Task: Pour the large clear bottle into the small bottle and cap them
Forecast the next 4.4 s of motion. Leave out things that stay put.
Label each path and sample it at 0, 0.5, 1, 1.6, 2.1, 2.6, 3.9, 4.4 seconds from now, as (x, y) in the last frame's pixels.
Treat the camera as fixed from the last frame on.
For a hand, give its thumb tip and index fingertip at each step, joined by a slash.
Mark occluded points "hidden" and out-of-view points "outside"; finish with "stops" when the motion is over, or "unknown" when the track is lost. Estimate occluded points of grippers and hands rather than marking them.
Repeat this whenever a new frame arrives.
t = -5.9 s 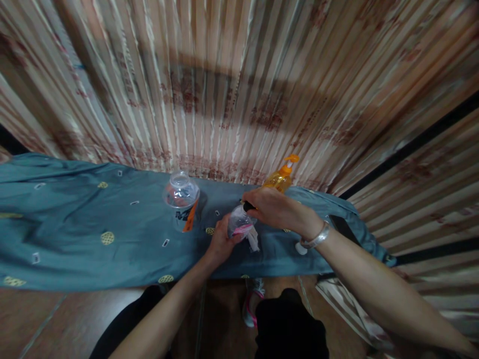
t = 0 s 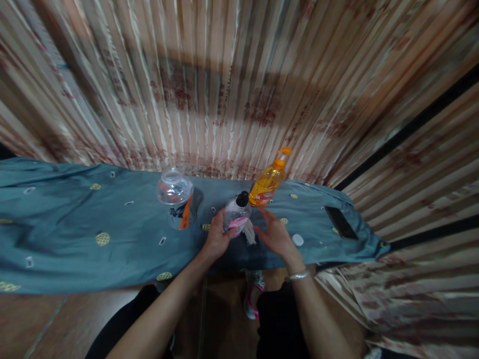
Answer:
black bottle cap: (242, 198) (240, 197) (238, 195) (248, 195) (246, 193) (245, 194) (241, 194) (246, 188)
white tissue: (249, 232) (248, 224) (253, 212) (259, 213) (254, 223) (258, 216) (257, 209) (251, 216)
right hand: (255, 225)/(254, 208) (249, 223)/(243, 223) (250, 231)/(249, 209) (256, 230)/(260, 206) (250, 238)/(252, 215) (256, 237)/(257, 211) (256, 232)/(254, 209) (250, 233)/(250, 211)

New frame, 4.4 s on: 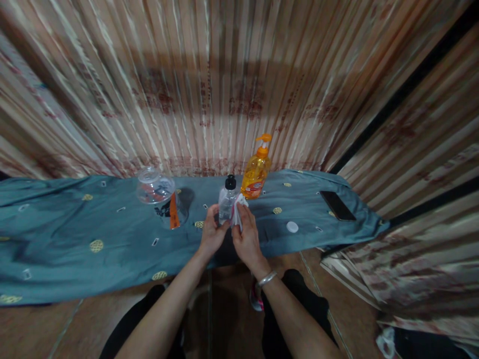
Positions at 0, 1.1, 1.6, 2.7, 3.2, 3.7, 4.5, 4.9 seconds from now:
small clear bottle with pink label: (228, 204) (236, 208) (233, 210) (228, 195) (257, 188) (242, 195) (198, 215) (198, 215)
black bottle cap: (231, 182) (234, 186) (233, 193) (219, 171) (262, 172) (260, 173) (255, 174) (255, 174)
white tissue: (239, 208) (247, 207) hidden (232, 235) (235, 232) stops
right hand: (237, 225)/(236, 203) (244, 220)/(244, 200) (243, 225)/(238, 207) (232, 220)/(240, 197) (255, 208)/(258, 199) (254, 208)/(255, 198) (279, 223)/(284, 216) (286, 227)/(284, 225)

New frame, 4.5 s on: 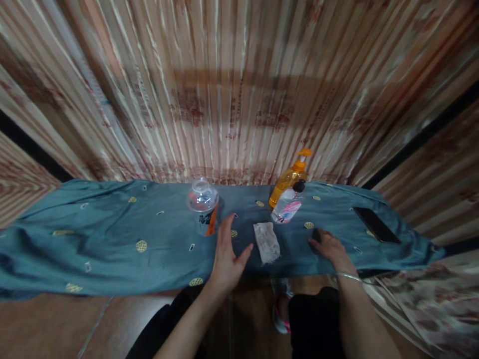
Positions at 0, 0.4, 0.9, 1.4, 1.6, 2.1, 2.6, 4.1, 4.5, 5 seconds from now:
white tissue: (266, 242) (266, 242) (266, 242) (266, 242) (266, 242) (266, 242) (266, 242) (266, 242) (262, 240) (243, 205)
large clear bottle with orange label: (204, 207) (204, 207) (203, 203) (206, 212) (202, 216) (200, 219) (207, 217) (204, 213) (205, 211) (215, 210)
white bottle cap: hidden hidden (201, 180) (184, 202) (179, 206) (186, 206) (194, 206) (206, 196) (204, 193) (216, 192)
left hand: (248, 243)/(234, 216) (214, 230)/(183, 206) (216, 218)/(183, 195) (213, 226)/(193, 202) (209, 229)/(189, 206) (207, 231)/(186, 208) (213, 230)/(193, 207) (214, 225)/(192, 203) (216, 223)/(195, 203) (223, 223)/(205, 202)
right hand: (313, 238)/(317, 230) (323, 243)/(319, 241) (207, 188)/(195, 175) (196, 203)/(188, 206) (191, 208)/(189, 209) unknown

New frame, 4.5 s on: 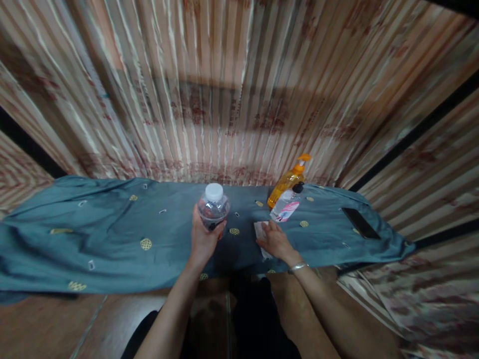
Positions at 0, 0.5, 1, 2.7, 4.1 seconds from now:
white tissue: (262, 236) (248, 202) (239, 196) (228, 199) (229, 223)
white bottle cap: (214, 191) (224, 191) (223, 189) (212, 188) hidden
left hand: (224, 220)/(203, 200) (229, 220)/(212, 200) (231, 215)/(213, 197) (221, 215)/(205, 199) unknown
right hand: (261, 239)/(262, 223) (246, 196)/(240, 193) (238, 196)/(233, 184) (232, 212)/(229, 190) (233, 220)/(232, 206)

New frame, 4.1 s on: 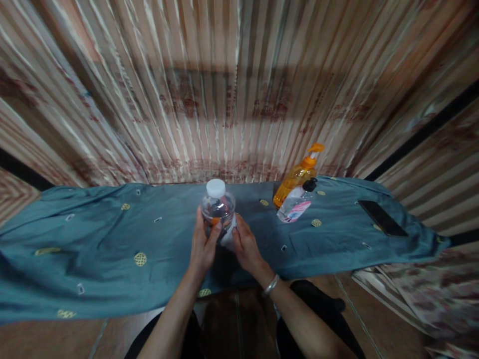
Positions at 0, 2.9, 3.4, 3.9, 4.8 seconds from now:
white tissue: (229, 234) (232, 232) (232, 208) (232, 226) (236, 249)
large clear bottle with orange label: hidden hidden (215, 213) (210, 211) (202, 213)
white bottle cap: hidden hidden (211, 195) (198, 195) (163, 187)
right hand: (234, 229)/(232, 212) (236, 229)/(232, 212) (236, 229)/(233, 201) (237, 236)/(233, 214) (237, 235)/(226, 233)

